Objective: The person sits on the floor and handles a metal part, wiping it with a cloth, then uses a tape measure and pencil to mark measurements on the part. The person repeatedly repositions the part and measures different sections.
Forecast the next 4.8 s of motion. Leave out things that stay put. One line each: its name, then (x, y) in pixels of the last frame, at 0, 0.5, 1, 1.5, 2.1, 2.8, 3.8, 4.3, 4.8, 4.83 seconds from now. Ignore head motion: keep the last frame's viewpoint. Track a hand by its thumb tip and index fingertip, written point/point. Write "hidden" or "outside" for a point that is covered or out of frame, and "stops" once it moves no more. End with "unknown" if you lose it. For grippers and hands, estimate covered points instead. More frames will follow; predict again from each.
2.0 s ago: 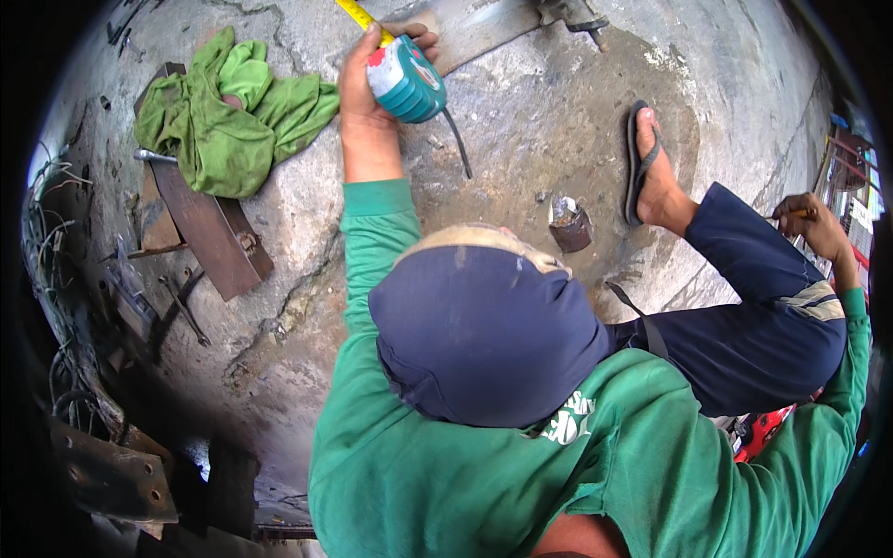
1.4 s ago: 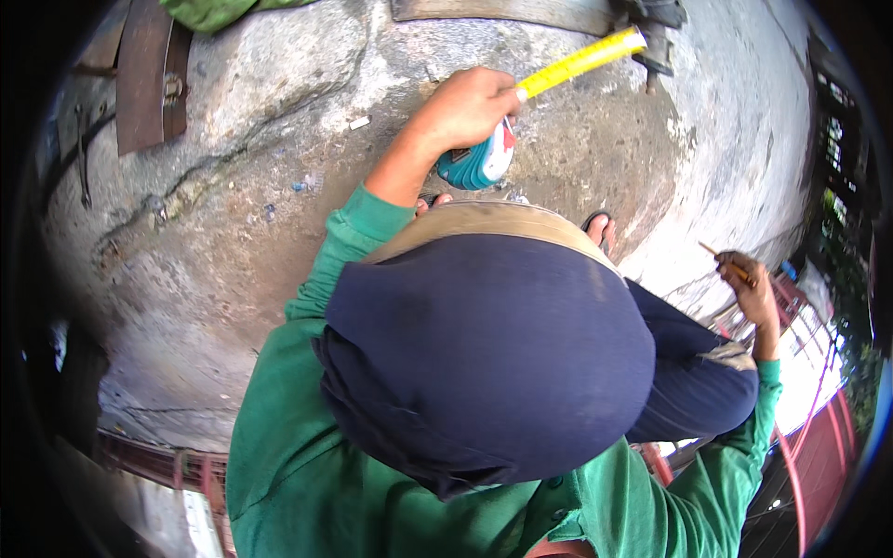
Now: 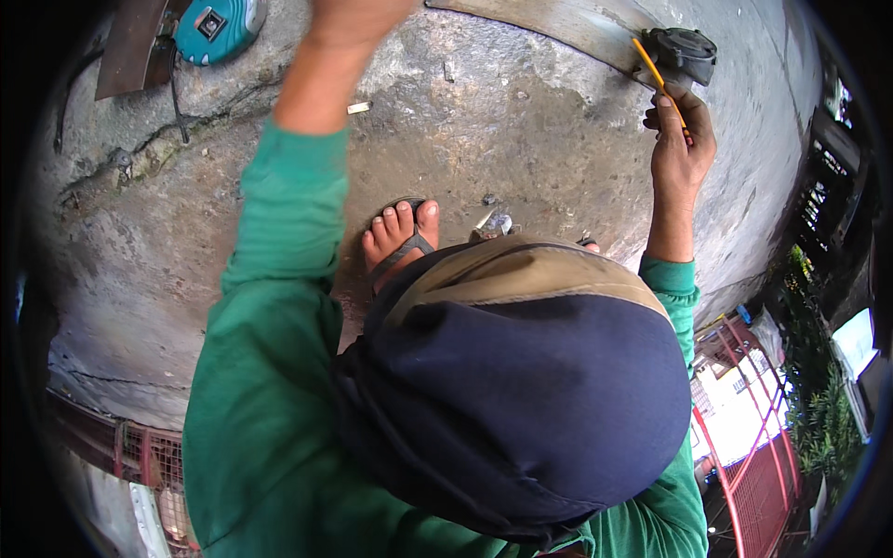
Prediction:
yellow pencil: (660, 86) (743, 87) (733, 74) (668, 88) (669, 82) (657, 58) (649, 55) stops
right hand: (660, 94)/(662, 78) (723, 99)/(729, 83) (728, 80)/(733, 70) (686, 103)/(682, 91) (676, 96)/(676, 84) (659, 73)/(661, 63) (648, 75)/(654, 65) stops

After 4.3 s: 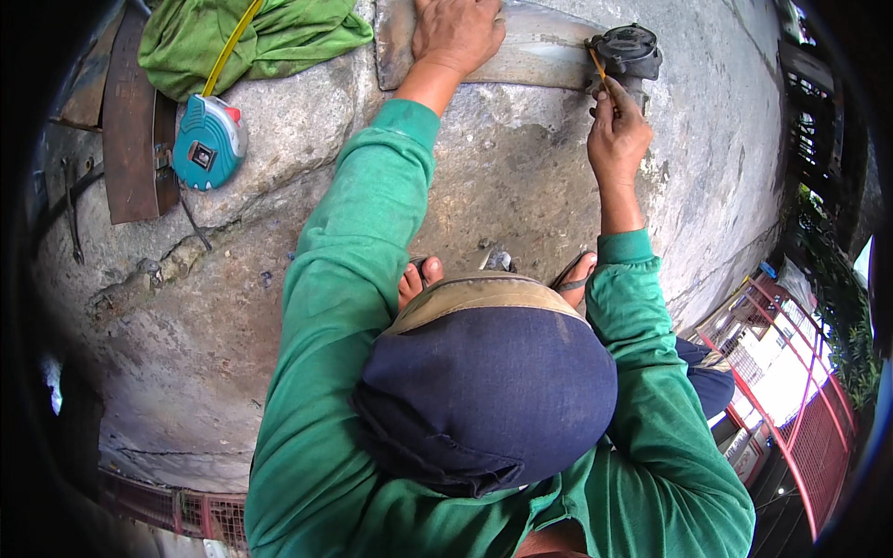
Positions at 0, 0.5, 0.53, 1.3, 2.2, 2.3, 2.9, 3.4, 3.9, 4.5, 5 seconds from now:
yellow pencil: (601, 77) (599, 75) (599, 75) (600, 77) (717, 3) outside (616, 1) outside outside outside (647, 1)
left hand: (502, 18)/(498, 4) (502, 19)/(497, 3) (502, 19)/(497, 3) (501, 19)/(497, 5) (501, 25)/(498, 6) (502, 26)/(499, 4) (498, 29)/(494, 12) (499, 29)/(495, 12) (501, 31)/(497, 10) (507, 43)/(500, 5) (492, 62)/outside
right hand: (603, 93)/(606, 83) (603, 94)/(607, 81) (604, 94)/(607, 81) (604, 95)/(606, 83) outside outside outside/(617, 2) (584, 4)/(587, 2) (589, 1)/(591, 3) (598, 1)/(599, 7) outside/(652, 3)

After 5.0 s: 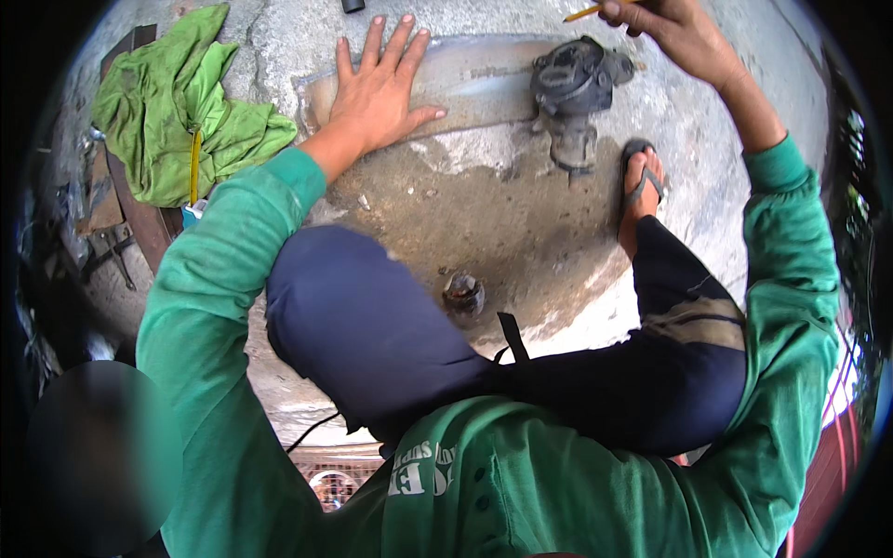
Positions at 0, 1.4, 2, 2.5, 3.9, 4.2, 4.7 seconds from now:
yellow pencil: (593, 10) (565, 24) (558, 23) (589, 30) (592, 47) (592, 46) (596, 32)
left hand: (438, 103)/(424, 31) (474, 83)/(427, 36) stops
right hand: (604, 6)/(604, 9) (563, 34)/(557, 36) (559, 35)/(554, 33) (583, 37)/(571, 39) (590, 52)/(579, 47) (589, 52)/(578, 46) (589, 36)/(579, 37)

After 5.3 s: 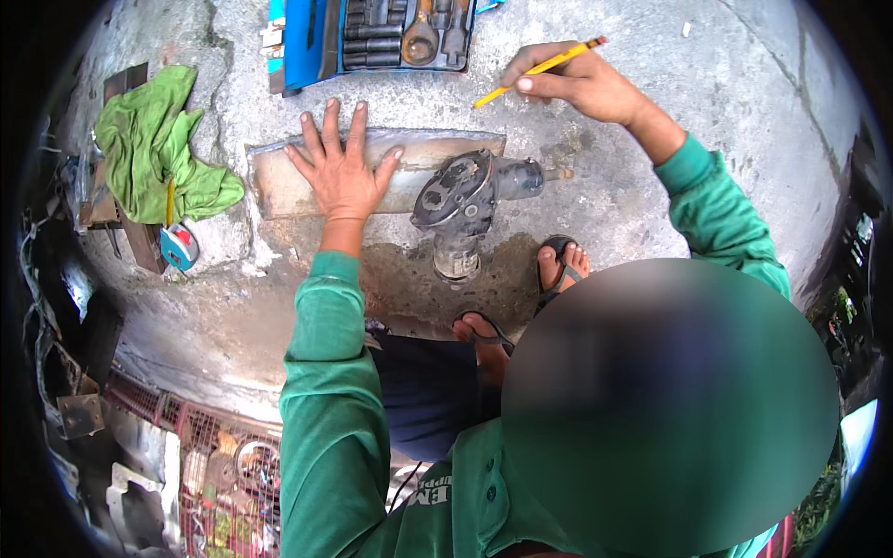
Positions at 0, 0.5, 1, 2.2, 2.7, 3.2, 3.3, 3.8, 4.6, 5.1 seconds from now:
yellow pencil: (540, 68) (636, 93) (537, 124) (504, 154) (529, 82) (328, 168) (332, 183) (325, 211) (327, 223) (445, 90)
left hand: (396, 152)/(362, 105) (399, 140)/(365, 96) (366, 167)/(326, 129) (461, 260)/(395, 223) (468, 262)/(405, 223) (476, 261)/(415, 210) (479, 260)/(416, 208) (477, 263)/(416, 215) (474, 261)/(407, 224) (475, 266)/(405, 227)
right hand: (516, 86)/(504, 82) (617, 102)/(601, 83) (546, 136)/(527, 127) (503, 161)/(496, 155) (529, 93)/(520, 87) (373, 168)/(370, 158) (375, 178)/(375, 171) (386, 190)/(384, 188) (387, 201)/(384, 205) (460, 107)/(461, 105)

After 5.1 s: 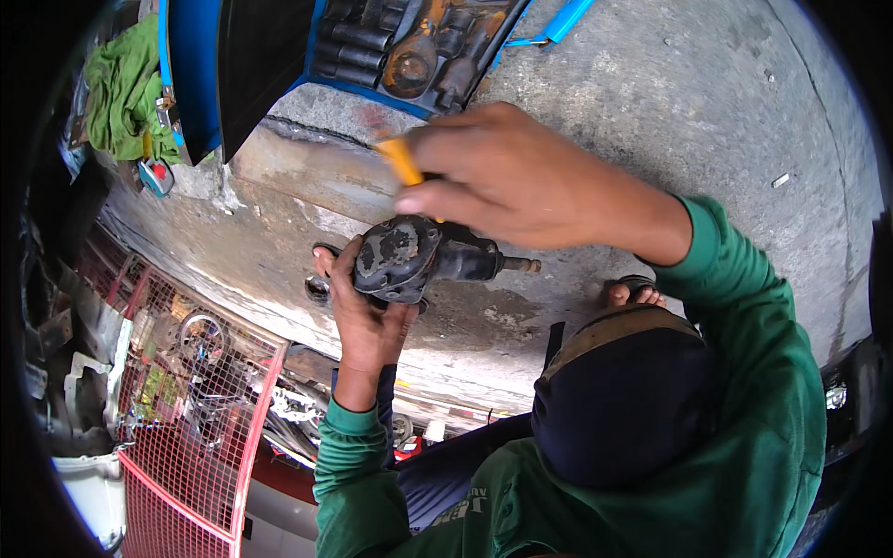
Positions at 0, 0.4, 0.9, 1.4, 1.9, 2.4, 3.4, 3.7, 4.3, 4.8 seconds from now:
yellow pencil: (405, 165) (442, 178) (484, 199) (498, 207) (520, 218) (520, 221) (528, 217) (526, 232) (525, 235) (421, 167)
left hand: (409, 298)/(354, 241) (401, 289)/(353, 237) (400, 291)/(353, 239) (403, 294)/(357, 236) (400, 291)/(358, 235) (397, 291)/(357, 234) (397, 286)/(353, 231) (381, 285)/(346, 228) (395, 287)/(349, 231) (396, 289)/(353, 234)
right hand: (405, 208)/(422, 184) (446, 205)/(451, 184) (475, 220)/(470, 201) (489, 224)/(481, 207) (505, 230)/(498, 215) (507, 232)/(501, 216) (516, 231)/(514, 218) (514, 242)/(514, 232) (512, 243)/(514, 232) (431, 200)/(439, 174)

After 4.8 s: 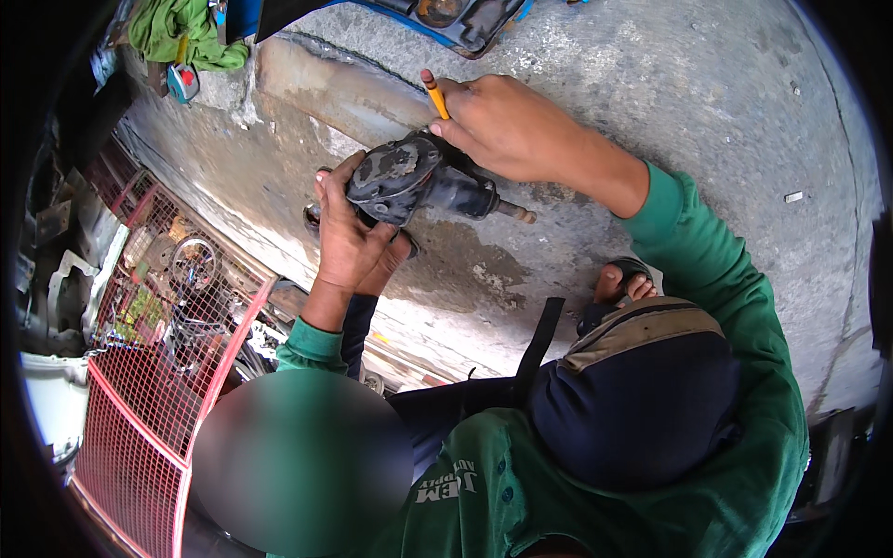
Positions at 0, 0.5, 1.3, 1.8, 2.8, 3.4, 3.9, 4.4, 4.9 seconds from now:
yellow pencil: (437, 98) (390, 86) outside (433, 320) (472, 208) (489, 216) (488, 211) (482, 218) (476, 230)
left hand: (389, 221)/(358, 158) (383, 221)/(357, 155) (412, 175)/(379, 127) (410, 161)/(364, 104) (438, 137)/(421, 98) (429, 151)/(386, 93) (425, 159)/(380, 100) (424, 161)/(380, 101) (426, 162)/(389, 107)
right hand: (440, 129)/(453, 109) (409, 123)/(428, 102) (421, 497)/(422, 463) (435, 325)/(429, 305) (451, 195)/(458, 178) (470, 204)/(470, 181) (470, 199)/(476, 180) (460, 205)/(465, 187) (455, 214)/(454, 200)

